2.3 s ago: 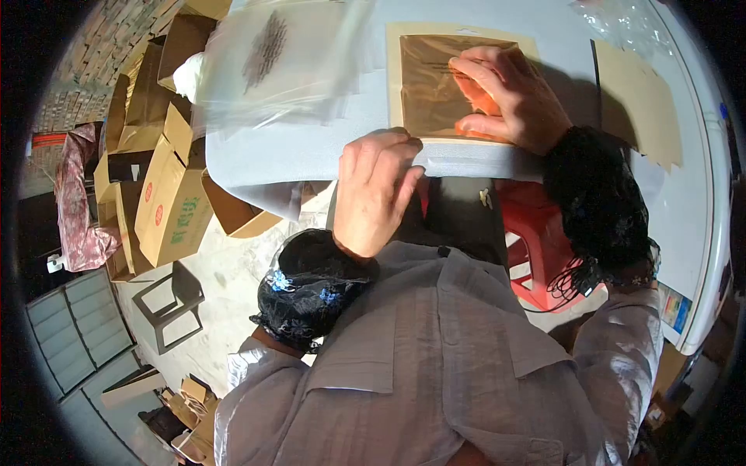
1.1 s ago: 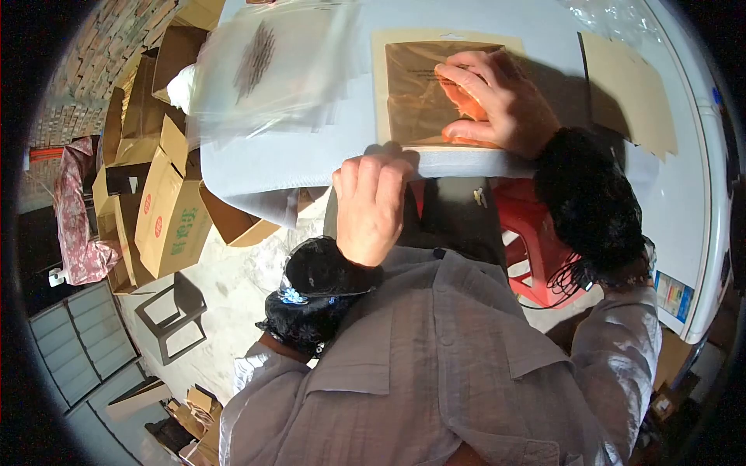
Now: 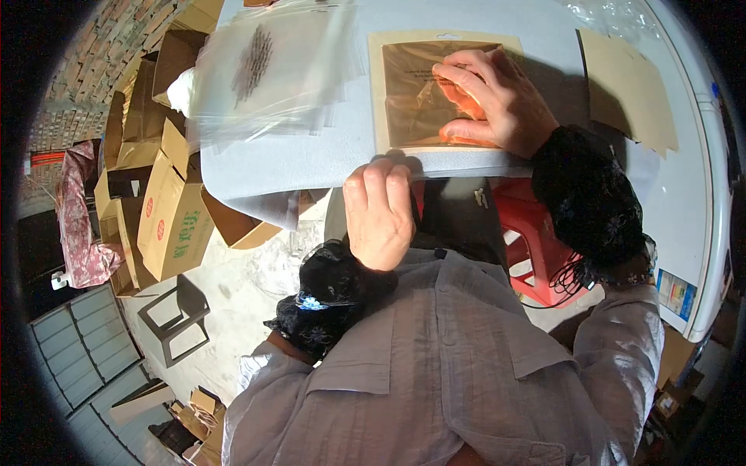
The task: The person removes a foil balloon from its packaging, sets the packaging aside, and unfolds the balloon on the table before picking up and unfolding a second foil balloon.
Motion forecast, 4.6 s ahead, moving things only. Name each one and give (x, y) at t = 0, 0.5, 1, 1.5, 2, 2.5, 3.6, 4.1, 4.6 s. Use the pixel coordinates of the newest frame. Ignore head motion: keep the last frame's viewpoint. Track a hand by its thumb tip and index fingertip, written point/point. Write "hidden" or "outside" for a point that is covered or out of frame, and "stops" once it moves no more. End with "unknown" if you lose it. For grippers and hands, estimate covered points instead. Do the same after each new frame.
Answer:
thin clear adhesive backing strip: hidden hidden (395, 172) (419, 181) (389, 194) (497, 186) (382, 228) (328, 260) (297, 280)
left hand: (396, 188)/(402, 167) (391, 200)/(386, 191) (381, 184)/(386, 166) (389, 204)/(395, 183) (413, 226)/(406, 203) (490, 224)/(492, 220) (356, 248)/(359, 241) (292, 280)/(292, 264) (268, 276)/(277, 282)

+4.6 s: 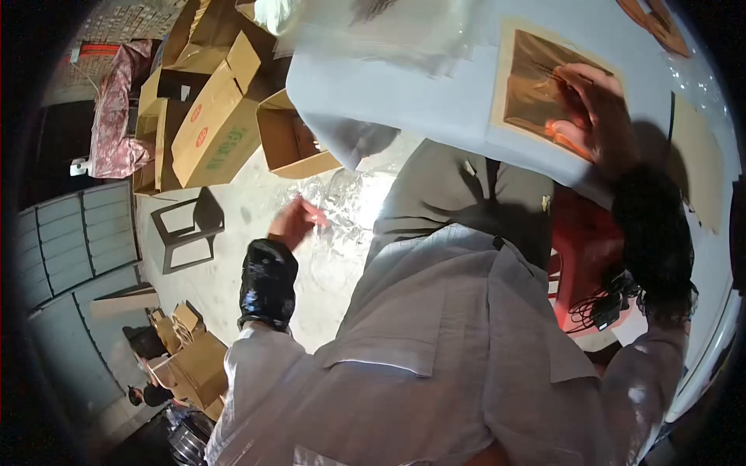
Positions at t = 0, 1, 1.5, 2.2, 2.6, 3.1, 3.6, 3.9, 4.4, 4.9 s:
copper foil balloon packet with cardboard backing: (554, 91) (554, 91) (561, 93) (560, 95) (557, 91) (564, 97) (558, 92) (558, 92) (559, 93) (567, 113)
left hand: (308, 209)/(314, 217) (529, 142)/(537, 126) (539, 133)/(528, 125) (538, 125)/(525, 116) (526, 111)/(521, 89) (518, 115)/(545, 97) (504, 101)/(518, 83) (499, 105)/(515, 87) (536, 169)/(566, 125) (479, 160)/(483, 111)
right hand: (559, 121)/(566, 71) (567, 118)/(574, 71) (632, 148)/(628, 121) (617, 172)/(627, 174) (617, 167)/(627, 166) (573, 193)/(594, 142) (589, 205)/(623, 159) (590, 198)/(625, 154) (575, 195)/(596, 151) (597, 191)/(602, 168)

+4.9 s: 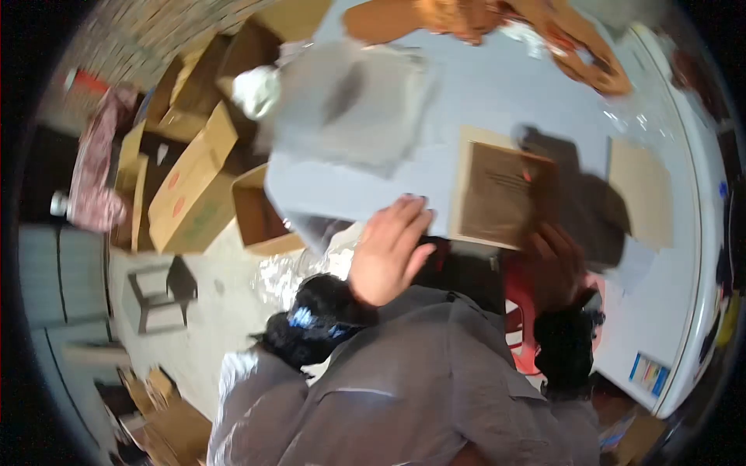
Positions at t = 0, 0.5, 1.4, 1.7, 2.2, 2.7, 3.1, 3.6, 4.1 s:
copper foil balloon packet with cardboard backing: (504, 192) (354, 245) (279, 203) (279, 203) hidden hidden hidden hidden hidden
copper letter A foil balloon: (562, 41) (562, 41) (562, 41) (562, 41) (562, 41) (562, 41) (551, 26) stops
left hand: (426, 249)/(427, 210) (308, 282)/(308, 248) (274, 231)/(276, 235) (216, 193)/(215, 188) (391, 23)/(400, 8) (445, 36)/(444, 19) (445, 38)/(443, 20) (446, 39)/(443, 22) outside/(472, 5)
right hand: (534, 253)/(536, 235) (487, 321)/(483, 313) (459, 280)/(455, 253) (527, 167)/(524, 131) (498, 19)/(499, 5) (499, 7)/(505, 4) (491, 3)/outside (472, 12)/(477, 11) outside/(492, 4)

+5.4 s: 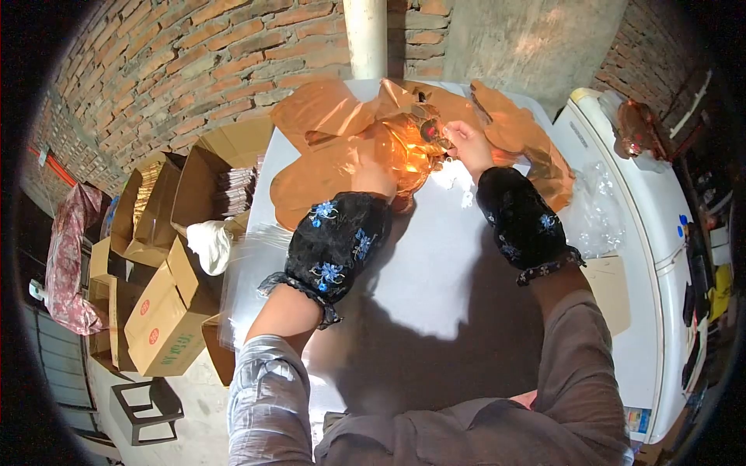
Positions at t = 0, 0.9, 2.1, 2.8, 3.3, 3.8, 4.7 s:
copper letter A foil balloon: (495, 133) (494, 131) (495, 126) (486, 65) (531, 59) (543, 139) (501, 295)
left hand: (386, 161)/(370, 160) (420, 154)/(413, 162) (423, 159)/(413, 140) (417, 160)/(406, 144) (417, 161)/(407, 143) (412, 135)/(406, 131) (360, 319)/(400, 316)
right hand: (444, 128)/(440, 130) (430, 153)/(422, 148) (445, 107)/(440, 121) outside outside (601, 15)/(600, 27) (403, 394)/(399, 383)

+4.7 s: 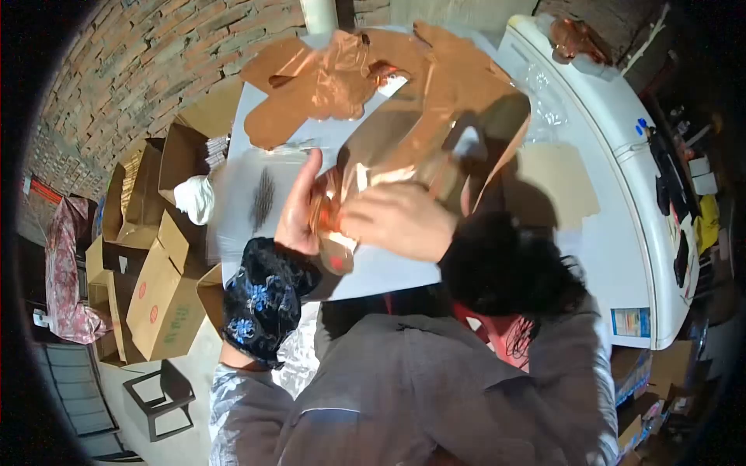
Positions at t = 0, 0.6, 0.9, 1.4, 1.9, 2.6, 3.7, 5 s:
copper letter A foil balloon: (434, 140) (383, 209) (366, 202) (362, 162) (371, 162) (398, 206) (384, 220) (384, 220)
copper foil balloon with rounded lobes: (303, 87) (303, 87) (303, 87) (303, 87) (303, 87) (303, 87) (303, 87) (286, 91)
left hand: (313, 159)/(348, 161) (297, 184)/(314, 187) (287, 172)/(304, 176) (281, 139)/(294, 141) (285, 165)/(306, 165) (330, 192)/(334, 187) (184, 185)/(197, 185) (273, 91)/(262, 75)
right hand: (362, 236)/(354, 222) (467, 219)/(475, 200) (468, 201)/(456, 199) (477, 214)/(447, 212) (466, 216)/(449, 213) (470, 200)/(465, 202) (476, 159)/(474, 141) (334, 115)/(332, 98)

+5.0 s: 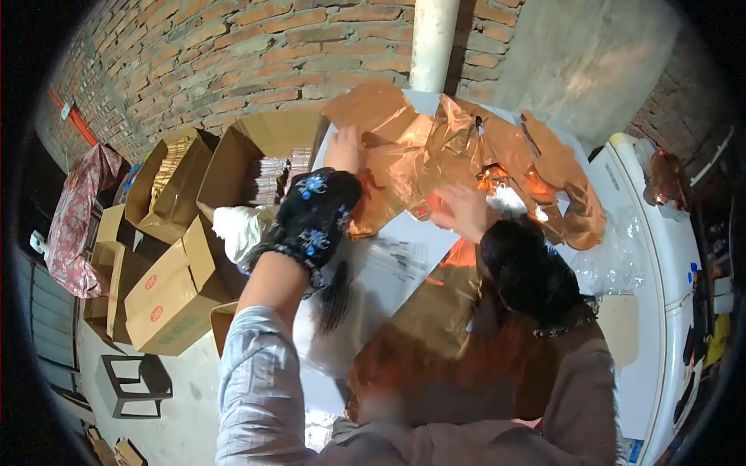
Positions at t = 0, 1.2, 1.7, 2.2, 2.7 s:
left hand: (363, 151)/(356, 126) (372, 129)/(377, 110) (352, 117)/(342, 105) (327, 203)/(324, 186) (308, 215)/(310, 201)
right hand: (435, 217)/(436, 193) (435, 229)/(436, 195) (436, 226)/(436, 193) (411, 214)/(411, 195) (372, 211)/(377, 195)

